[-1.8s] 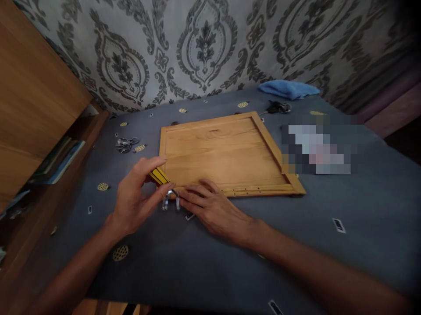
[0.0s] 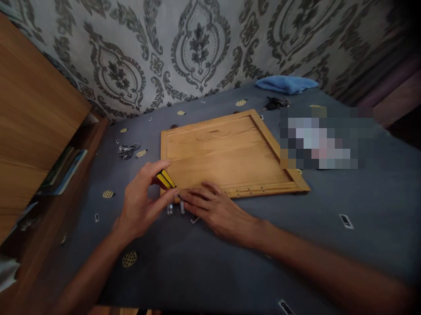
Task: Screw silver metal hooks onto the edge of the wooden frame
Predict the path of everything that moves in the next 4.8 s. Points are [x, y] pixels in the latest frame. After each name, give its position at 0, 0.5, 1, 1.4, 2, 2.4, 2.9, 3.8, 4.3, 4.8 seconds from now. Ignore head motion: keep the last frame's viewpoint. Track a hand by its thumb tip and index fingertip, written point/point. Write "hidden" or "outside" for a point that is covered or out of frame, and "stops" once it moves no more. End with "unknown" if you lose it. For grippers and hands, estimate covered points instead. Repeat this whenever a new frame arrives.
yellow and black screwdriver: [169, 184] [169, 180] [161, 181] [164, 181] [168, 181] [171, 182] [170, 184] [166, 180] [167, 179] [170, 184]
left hand: [174, 186]/[172, 161] [176, 182]/[172, 159] [167, 184]/[158, 158] [168, 184]/[162, 160] [175, 182]/[173, 162] [177, 183]/[176, 163] [177, 187]/[174, 164] [168, 185]/[164, 158] [169, 185]/[166, 161] [175, 189]/[169, 166]

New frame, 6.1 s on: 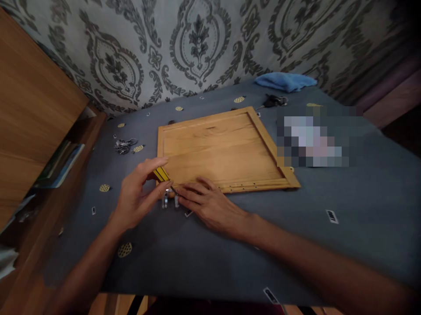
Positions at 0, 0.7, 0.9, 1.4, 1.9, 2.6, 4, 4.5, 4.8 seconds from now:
left hand: [169, 182]/[166, 160] [165, 182]/[165, 159] [161, 180]/[157, 155] [162, 182]/[161, 158] [168, 183]/[166, 159] [166, 181]/[166, 158] [166, 173]/[172, 157] [168, 179]/[167, 155] [169, 182]/[165, 158]

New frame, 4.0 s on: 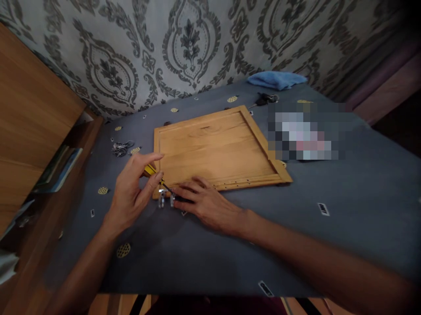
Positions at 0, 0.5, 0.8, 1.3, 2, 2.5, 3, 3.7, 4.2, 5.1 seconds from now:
yellow and black screwdriver: [155, 175] [156, 175] [156, 177] [157, 178] [147, 176] [153, 178] [157, 181] [159, 182] [158, 181] [151, 177]
left hand: [160, 173]/[165, 156] [163, 178]/[160, 155] [163, 181]/[158, 158] [163, 181]/[157, 159] [155, 179]/[146, 153] [159, 180]/[154, 158] [162, 186]/[160, 164] [165, 186]/[159, 162] [164, 187]/[160, 161] [158, 179]/[152, 157]

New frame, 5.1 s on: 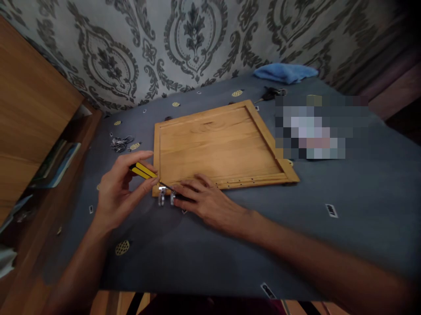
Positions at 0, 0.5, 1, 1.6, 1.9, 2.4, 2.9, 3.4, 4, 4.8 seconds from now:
yellow and black screwdriver: [151, 175] [155, 176] [157, 178] [159, 181] [143, 173] [154, 176] [159, 180] [160, 180] [153, 177] [157, 178]
left hand: [158, 177]/[151, 153] [159, 180]/[157, 155] [160, 181]/[160, 158] [161, 185]/[164, 164] [152, 177]/[145, 149] [157, 181]/[156, 157] [164, 183]/[164, 161] [162, 185]/[166, 165] [157, 180]/[154, 157] [160, 181]/[160, 159]

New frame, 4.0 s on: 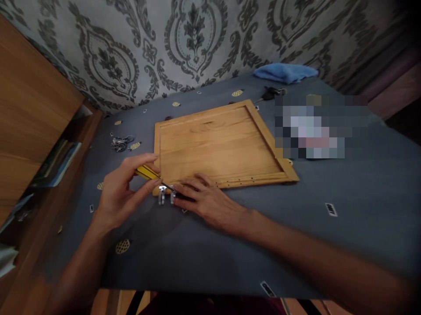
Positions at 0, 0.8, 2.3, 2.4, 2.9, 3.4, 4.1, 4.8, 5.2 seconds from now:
yellow and black screwdriver: [153, 176] [157, 177] [162, 180] [163, 181] [147, 172] [159, 178] [161, 180] [151, 176] [158, 178]
left hand: [157, 179]/[154, 156] [160, 180]/[160, 158] [166, 182]/[171, 161] [166, 184]/[174, 163] [159, 174]/[150, 150] [164, 181]/[165, 159] [167, 184]/[162, 161] [159, 180]/[155, 153] [162, 182]/[162, 159]

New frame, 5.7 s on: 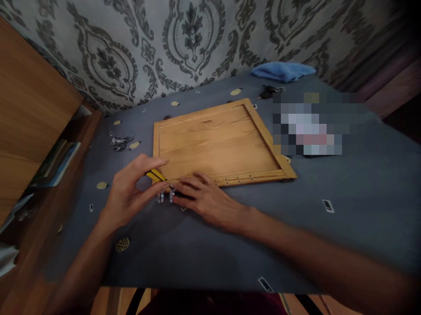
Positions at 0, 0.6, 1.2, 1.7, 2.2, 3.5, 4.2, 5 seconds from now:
left hand: [167, 183]/[168, 160] [165, 185]/[170, 164] [158, 179]/[157, 158] [161, 183]/[164, 161] [165, 185]/[168, 164] [162, 184]/[168, 164] [162, 185]/[167, 164] [161, 182]/[164, 162]

